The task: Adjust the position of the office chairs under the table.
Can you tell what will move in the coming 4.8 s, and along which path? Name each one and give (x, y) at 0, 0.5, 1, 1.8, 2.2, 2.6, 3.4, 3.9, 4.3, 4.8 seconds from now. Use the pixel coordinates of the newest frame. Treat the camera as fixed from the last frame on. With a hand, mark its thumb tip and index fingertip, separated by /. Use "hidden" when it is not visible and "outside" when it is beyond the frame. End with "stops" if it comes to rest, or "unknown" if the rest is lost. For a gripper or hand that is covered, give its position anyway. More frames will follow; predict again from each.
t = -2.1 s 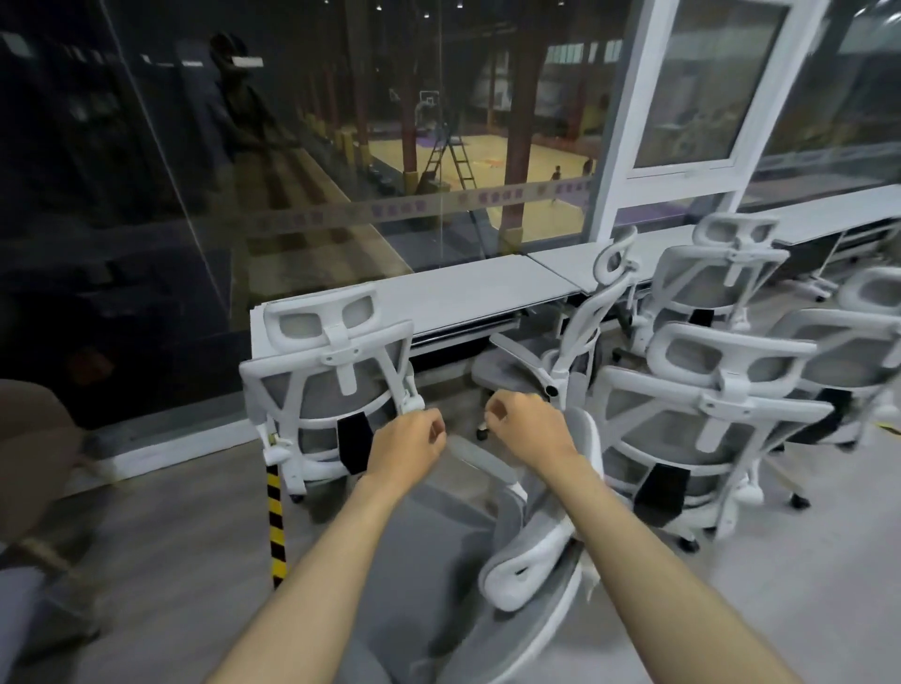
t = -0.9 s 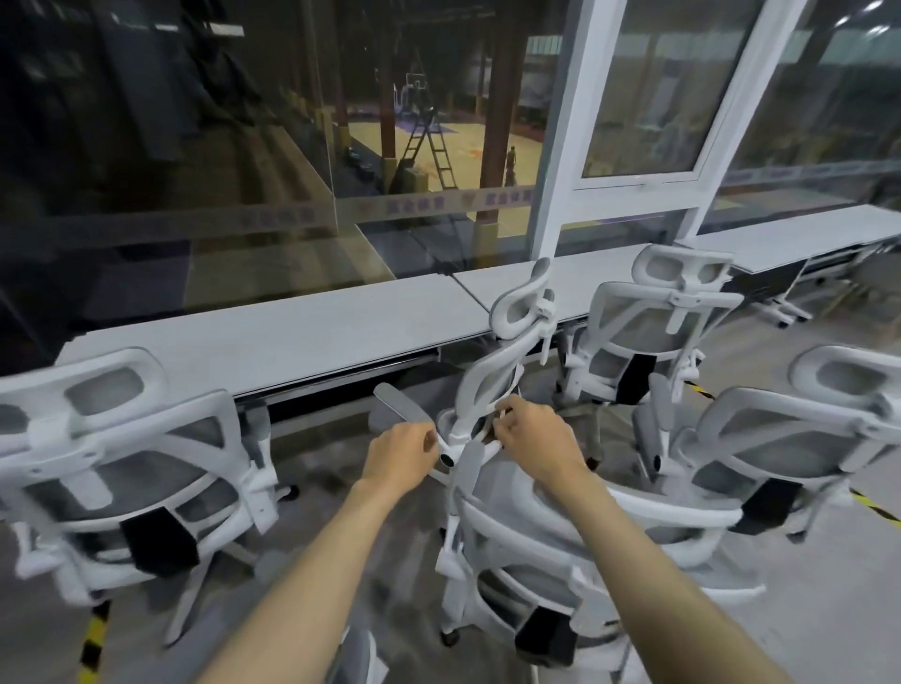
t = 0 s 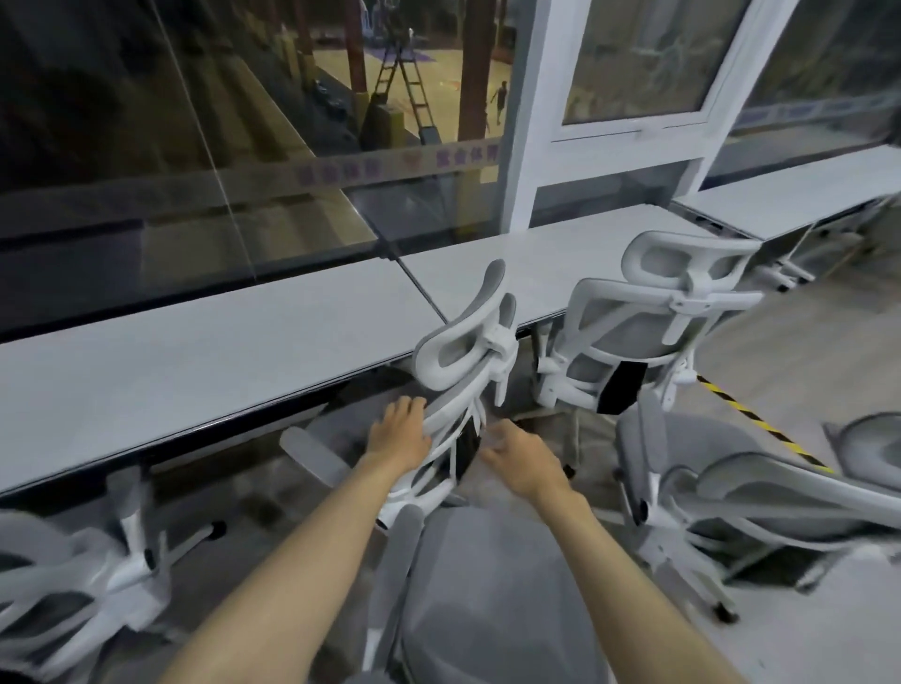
white mesh office chair: (443, 430) (444, 435) (388, 456) (338, 461) (340, 463) (346, 462) (326, 457) stops
left hand: (428, 432)/(420, 402) (419, 436)/(409, 423) (302, 458)/(294, 442) (242, 428)/(202, 425) (240, 429)/(203, 426) (246, 445)/(196, 432) (587, 554)/(578, 553) (729, 504)/(721, 502) (723, 434)/(717, 431) (735, 365)/(731, 363)
right hand: (486, 450)/(491, 433) (483, 445)/(493, 430) (403, 427)/(444, 386) (299, 418)/(367, 374) (305, 421)/(369, 377) (340, 435)/(375, 403) (667, 602)/(647, 583) (803, 548)/(786, 544) (802, 443)/(790, 449) (798, 345)/(786, 353)

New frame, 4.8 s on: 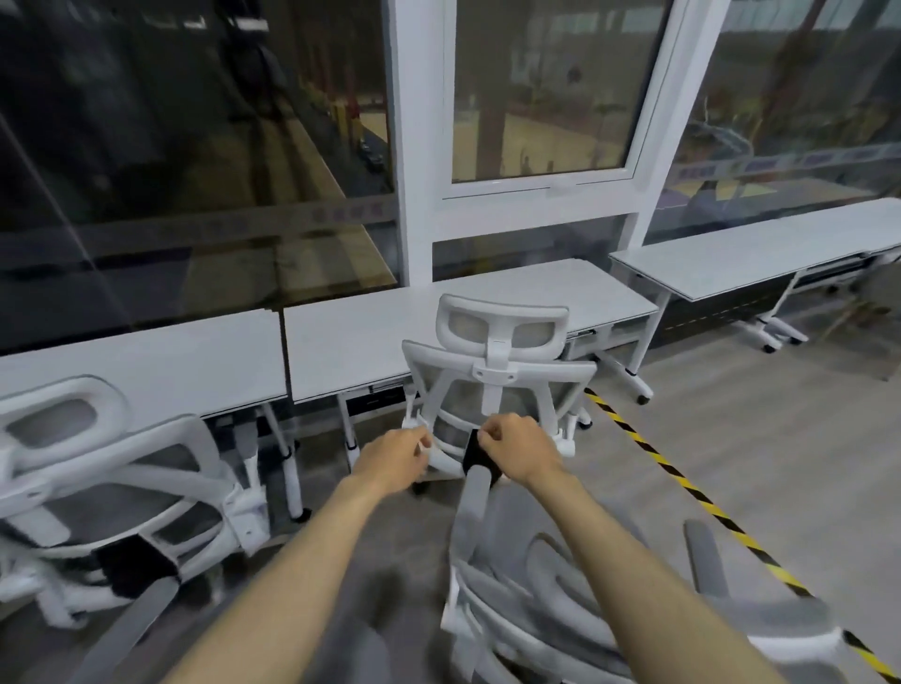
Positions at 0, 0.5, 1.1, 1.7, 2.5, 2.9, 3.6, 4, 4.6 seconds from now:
white mesh office chair: (490, 402) (486, 406) (496, 426) (495, 438) (460, 434) (460, 434) (456, 418) (448, 412) (448, 412)
left hand: (424, 453)/(430, 449) (433, 397)/(432, 381) (436, 368)/(432, 352) (461, 394)/(439, 389) (429, 386)/(406, 385) (424, 387)/(403, 382) (405, 401)/(393, 394) (390, 506)/(386, 509) outside
right hand: (485, 434)/(481, 442) (506, 401)/(520, 390) (484, 385)/(537, 362) (494, 379)/(549, 362) (462, 368)/(513, 350) (460, 367)/(507, 353) (496, 400)/(499, 394) (484, 473)/(482, 471) outside

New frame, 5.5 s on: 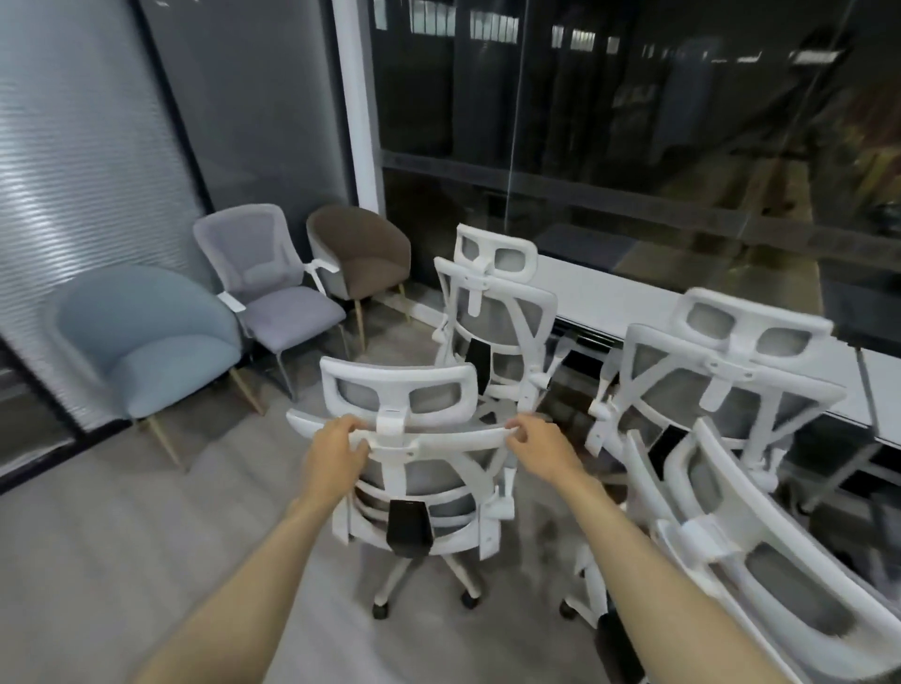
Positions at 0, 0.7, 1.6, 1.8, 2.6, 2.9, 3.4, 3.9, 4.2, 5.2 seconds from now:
white mesh office chair: (412, 479) (384, 455) (386, 403) (381, 390) (368, 375) (365, 380) (365, 377) (357, 379) (352, 378) (437, 406)
white mesh office chair: (718, 592) (718, 592) (718, 592) (718, 592) (718, 592) (718, 592) (718, 592) (718, 592) (718, 592) (693, 624)
left hand: (364, 442)/(363, 431) (359, 419)/(334, 384) (358, 366)/(351, 336) (351, 353)/(346, 326) (341, 339)/(338, 311) (335, 347)/(332, 319) (340, 339)/(340, 312) (332, 341)/(335, 314) (325, 327)/(332, 315) (592, 447)/(599, 434)
right hand: (509, 436)/(503, 428) (419, 430)/(470, 399) (406, 385)/(454, 365) (397, 373)/(443, 354) (378, 360)/(428, 349) (375, 371)/(423, 356) (375, 362)/(424, 350) (368, 363)/(417, 354) (390, 378)/(416, 364) (684, 573)/(712, 565)

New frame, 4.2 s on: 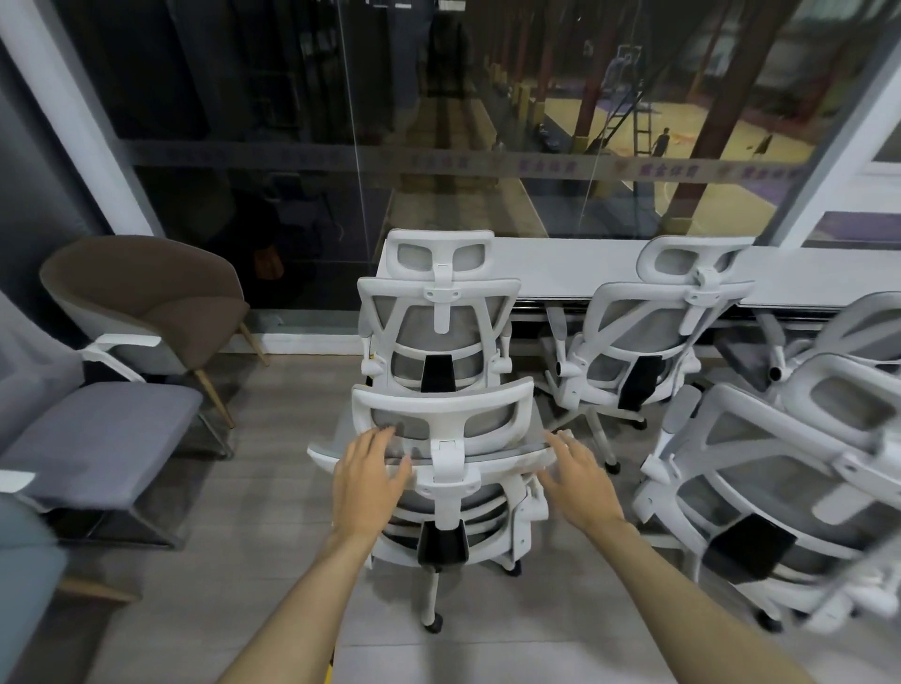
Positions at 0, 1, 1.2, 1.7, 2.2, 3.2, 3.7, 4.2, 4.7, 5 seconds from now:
white mesh office chair: (443, 494) (601, 469) stops
white mesh office chair: (774, 487) (787, 502) (768, 510) (753, 514) (743, 525) (709, 489) (709, 494) (705, 491) (707, 493) (709, 477)
left hand: (406, 454)/(395, 430) (802, 428)/(785, 411) (820, 424)/(792, 407) (837, 446)/(792, 418) (886, 496)/(799, 454) (837, 432)/(740, 395) (834, 439)/(744, 399) (829, 429)/(737, 391) (835, 432)/(752, 389) (867, 394)/(801, 349)
right hand: (538, 470)/(548, 434) outside outside outside outside outside outside outside outside outside

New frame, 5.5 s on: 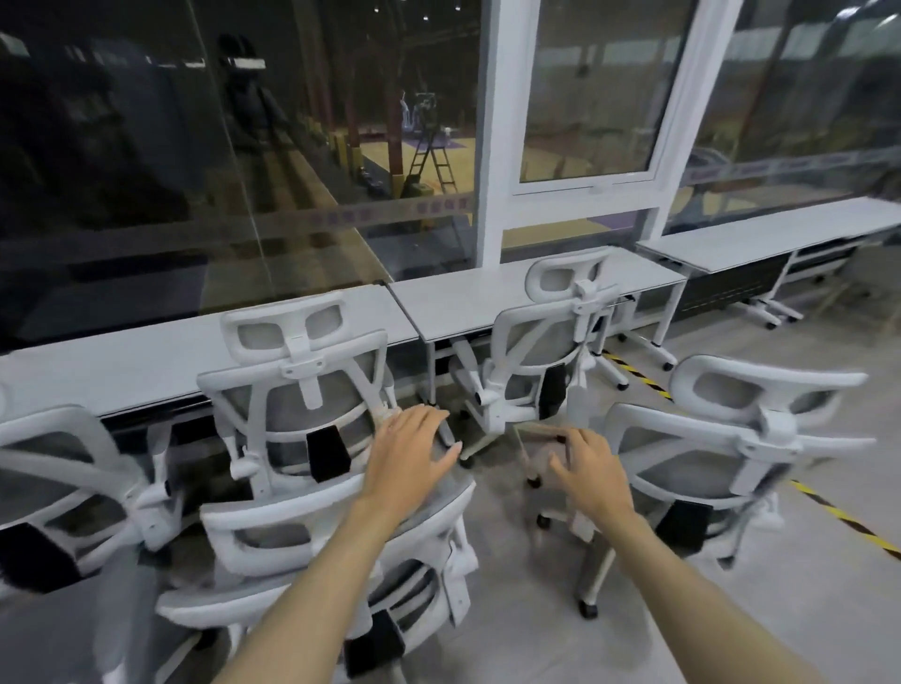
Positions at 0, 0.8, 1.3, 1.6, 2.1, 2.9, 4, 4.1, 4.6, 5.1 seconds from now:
white mesh office chair: (704, 472) (741, 467) (744, 452) (769, 452) (798, 456) (755, 432) (750, 423) (747, 420) (749, 424) (751, 430)
left hand: (458, 443)/(445, 416) (688, 411)/(681, 400) (719, 413)/(664, 392) (748, 423)/(688, 409) (790, 437)/(714, 435) (739, 421)/(684, 423) (718, 413)/(661, 417) stops
right hand: (553, 455)/(559, 436) (799, 443)/(843, 435) (800, 431)/(846, 403) (831, 428)/(849, 397) (868, 429)/(852, 396) (805, 408)/(798, 372) (789, 396)/(778, 366) (784, 396)/(775, 365) (780, 400)/(774, 371) (783, 404)/(780, 376)

